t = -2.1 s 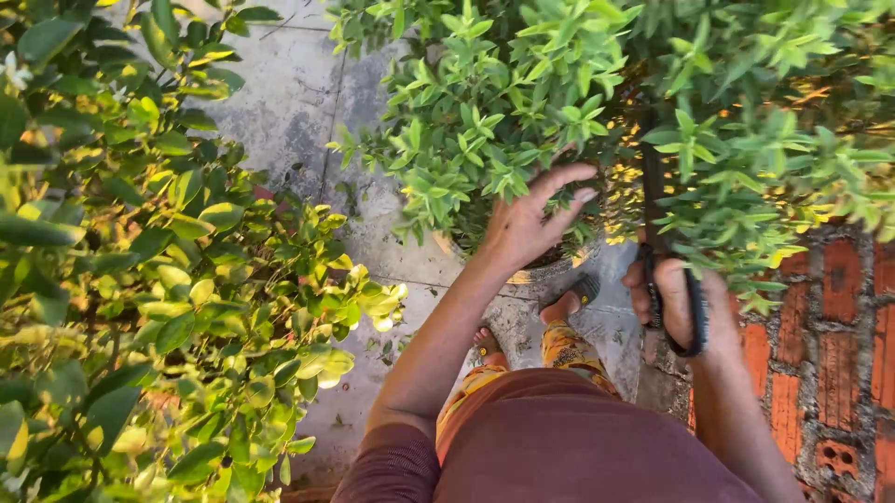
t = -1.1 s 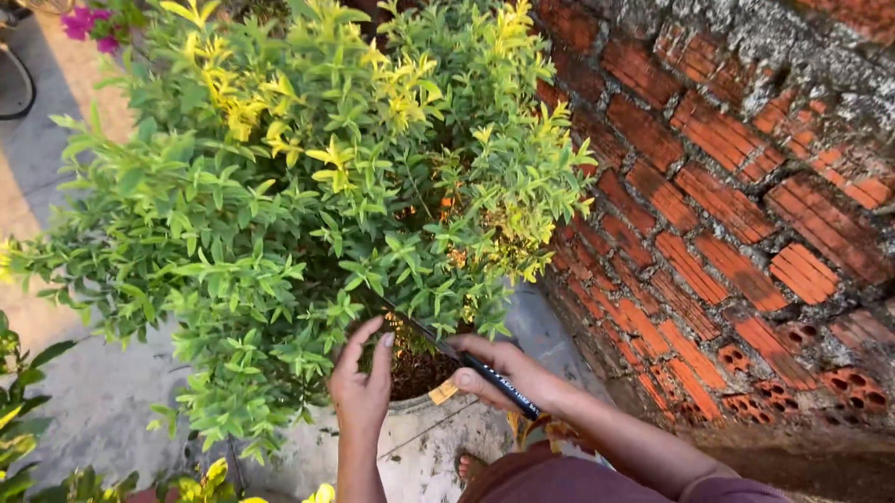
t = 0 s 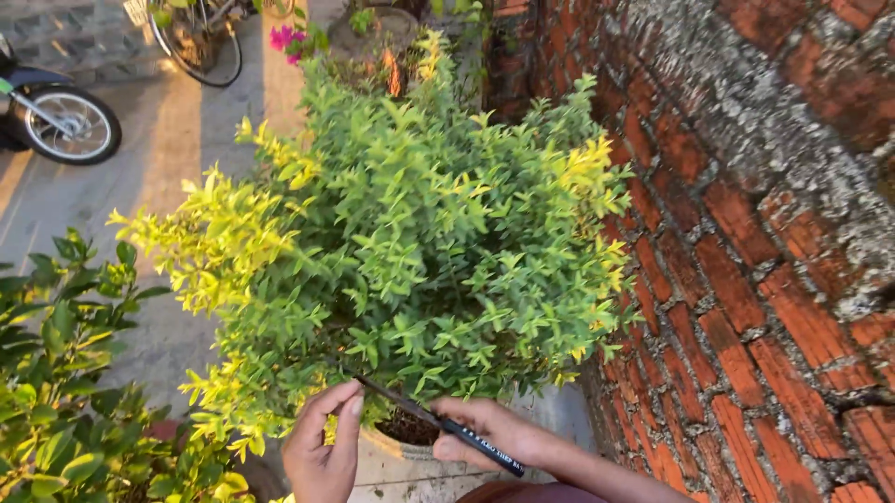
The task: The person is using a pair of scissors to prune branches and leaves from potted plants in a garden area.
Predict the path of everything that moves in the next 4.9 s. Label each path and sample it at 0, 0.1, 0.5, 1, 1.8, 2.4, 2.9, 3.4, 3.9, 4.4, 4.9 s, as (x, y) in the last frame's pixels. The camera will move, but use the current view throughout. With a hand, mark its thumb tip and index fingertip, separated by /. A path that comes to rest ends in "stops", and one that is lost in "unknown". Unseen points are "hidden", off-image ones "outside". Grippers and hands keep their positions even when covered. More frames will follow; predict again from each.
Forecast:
black-handled scissors: (442, 422) (452, 418) (536, 395) (527, 408) (400, 458) outside (333, 416) (355, 404) (338, 407) (336, 399) (336, 392)
left hand: (358, 401)/(352, 384) (368, 394)/(363, 376) (433, 356)/(414, 316) (451, 384)/(449, 364) (224, 403)/(189, 370) (230, 494)/(237, 410) (137, 304)/(143, 278) (285, 195)/(275, 188) (286, 204)/(292, 206) (296, 201)/(306, 204) (149, 249)/(154, 234)
right hand: (438, 447)/(436, 431) (449, 445)/(434, 419) (562, 429)/(500, 385) (566, 422)/(495, 398) (401, 495)/(399, 464) outside/(278, 490) (330, 439)/(338, 401) (348, 431)/(365, 393) (326, 428)/(348, 394) (320, 425)/(349, 391) (322, 416)/(350, 388)

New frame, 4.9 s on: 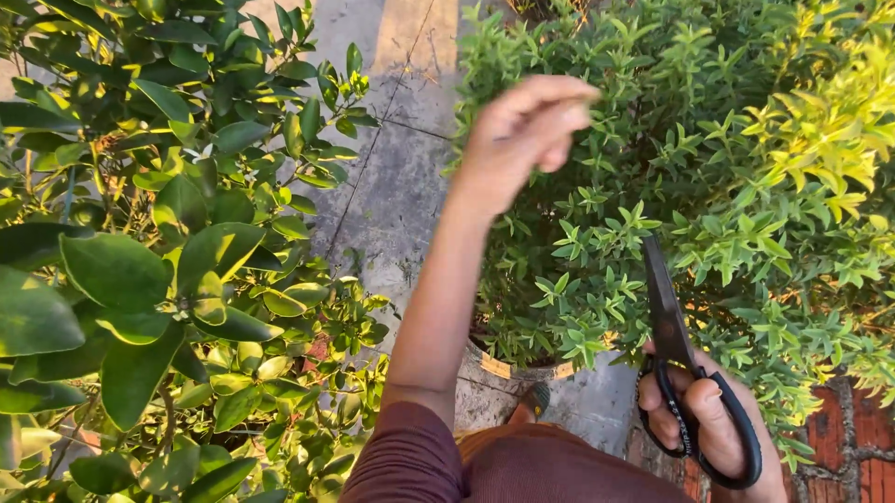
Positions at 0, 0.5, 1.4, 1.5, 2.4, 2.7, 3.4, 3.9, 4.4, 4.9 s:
black-handled scissors: (673, 352) (625, 369) (712, 405) (704, 405) (640, 392) (632, 386) (629, 371) (624, 356) (616, 363) (612, 369)
left hand: (571, 111)/(579, 95) (548, 174)/(552, 154) (639, 346)/(652, 321) (635, 360)/(654, 339) (550, 371)/(567, 349) (570, 332)/(576, 285) (578, 355)/(586, 322) (567, 281)/(569, 250) (569, 276)/(569, 269) (559, 276)/(561, 273)
right hand: (710, 384)/(646, 344) (645, 389)/(607, 372) (731, 446)/(700, 403) (724, 443)/(694, 407) (681, 418)/(617, 385) (679, 406)/(606, 388) (695, 380)/(601, 387) (680, 359)/(604, 372) (665, 367)/(594, 378) (648, 376)/(592, 384)

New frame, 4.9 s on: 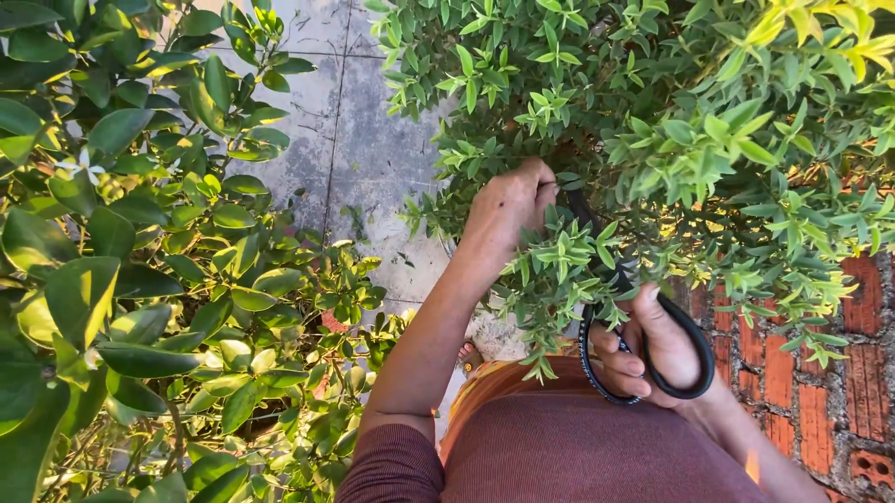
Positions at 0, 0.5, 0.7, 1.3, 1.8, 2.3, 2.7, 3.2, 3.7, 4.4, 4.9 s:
black-handled scissors: (618, 286) (614, 284) (597, 291) (596, 277) (599, 276) (605, 281) (600, 262) (555, 307) (571, 307) (573, 260) (575, 261)
left hand: (546, 193)/(547, 190) (532, 152)/(527, 139) (543, 152)/(527, 143) (485, 149)/(478, 135) (472, 127)/(481, 133) (485, 132)/(488, 131) (499, 158)/(500, 146) (478, 125)/(483, 120) (548, 173)/(551, 164) (535, 152)/(522, 131) (524, 133)/(514, 120)
right hand: (659, 287)/(599, 306) (636, 259)/(582, 311) (600, 252)/(568, 302) (587, 240)/(553, 260) (590, 240)/(564, 282) (604, 242)/(558, 256) (588, 216)/(564, 250) (541, 287)/(542, 271) (535, 288)/(543, 301) (603, 263)/(552, 257) (610, 270)/(553, 257)

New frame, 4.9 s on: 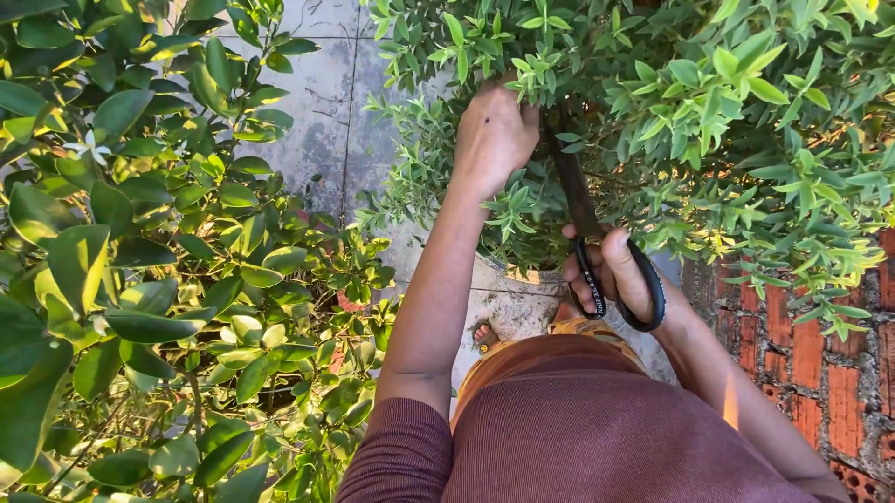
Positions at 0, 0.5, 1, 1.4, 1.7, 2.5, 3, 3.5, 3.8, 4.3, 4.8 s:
black-handled scissors: (589, 232) (588, 209) (634, 255) (666, 266) (696, 288) (635, 324) (634, 312) (608, 302) (611, 331) (719, 317) (749, 145)
left hand: (533, 104)/(523, 92) (527, 106)/(519, 96) (576, 84)/(584, 102) (538, 335)/(548, 326) (567, 381)/(574, 373) (605, 341)/(590, 336) (621, 347)/(609, 327) (575, 393)/(566, 372) (512, 444)/(502, 423) (436, 414)/(432, 398) (433, 349)/(423, 315)
right hand: (624, 237)/(566, 231) (608, 206)/(565, 214) (654, 270)/(610, 247) (703, 295)/(639, 256) (731, 317)/(666, 283) (664, 340)/(616, 317) (657, 329)/(621, 313) (630, 301)/(596, 305) (635, 348)/(592, 323) (709, 354)/(695, 306) (696, 195)/(716, 124)

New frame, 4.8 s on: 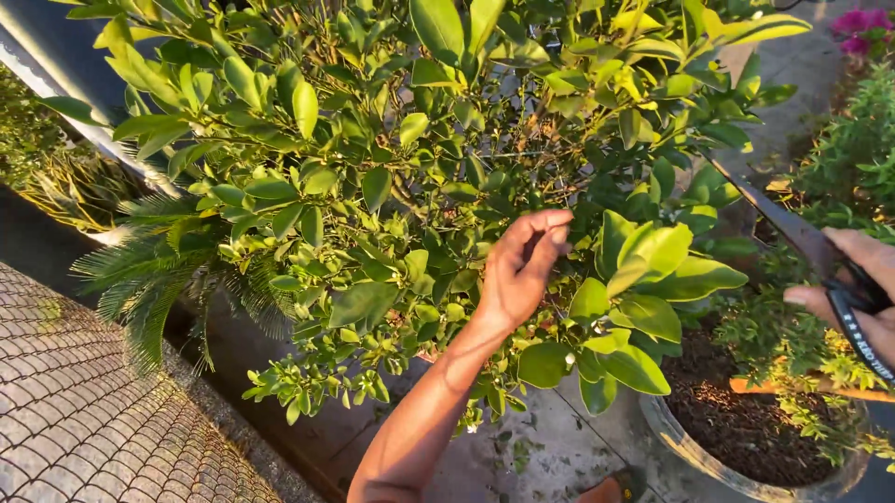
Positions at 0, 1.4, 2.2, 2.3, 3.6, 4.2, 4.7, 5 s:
black-handled scissors: (831, 268) (718, 175) (630, 114) (621, 115) (588, 115) (675, 136) (754, 160) (735, 150)
small oval citrus leaf: hidden (495, 70) (514, 85) (515, 89) (516, 71) (479, 83) hidden hidden
left hand: (559, 234)/(565, 216) (519, 77)/(520, 75) (538, 94)/(538, 90) (539, 96)/(538, 92) (536, 82)/(528, 89) (501, 89)/(501, 87) (596, 143)/(601, 124) (577, 95)/(564, 73)
right hand: (780, 294)/(807, 247) (708, 196)/(718, 137) (634, 146)/(640, 89) (624, 145)/(632, 91) (587, 133)/(603, 100) (669, 170)/(679, 114) (732, 197)/(775, 132) (709, 186)/(748, 125)

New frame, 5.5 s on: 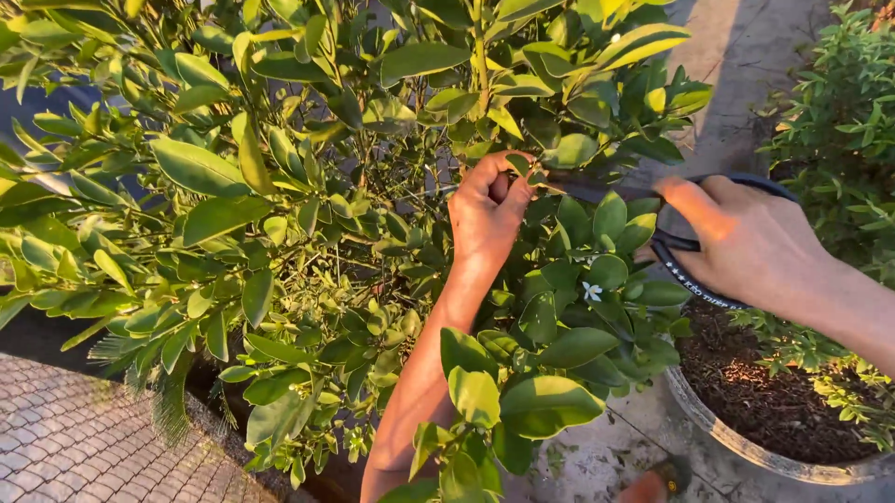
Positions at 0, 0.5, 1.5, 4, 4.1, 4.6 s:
black-handled scissors: (650, 214) (638, 231) (759, 228) (579, 479) (565, 425) (501, 315)
small citrus sprig: (557, 156) (525, 194) hidden hidden hidden hidden
left hand: (532, 181)/(526, 166) (504, 208)/(501, 191) (500, 180)/(497, 171) (332, 260)/(328, 237) (360, 227)/(358, 202) (375, 185)/(383, 161)
right hand: (650, 258)/(664, 187) (629, 271)/(644, 201) (728, 280)/(752, 214) (610, 501)/(585, 466) (571, 442)/(551, 420) (531, 303)/(479, 326)

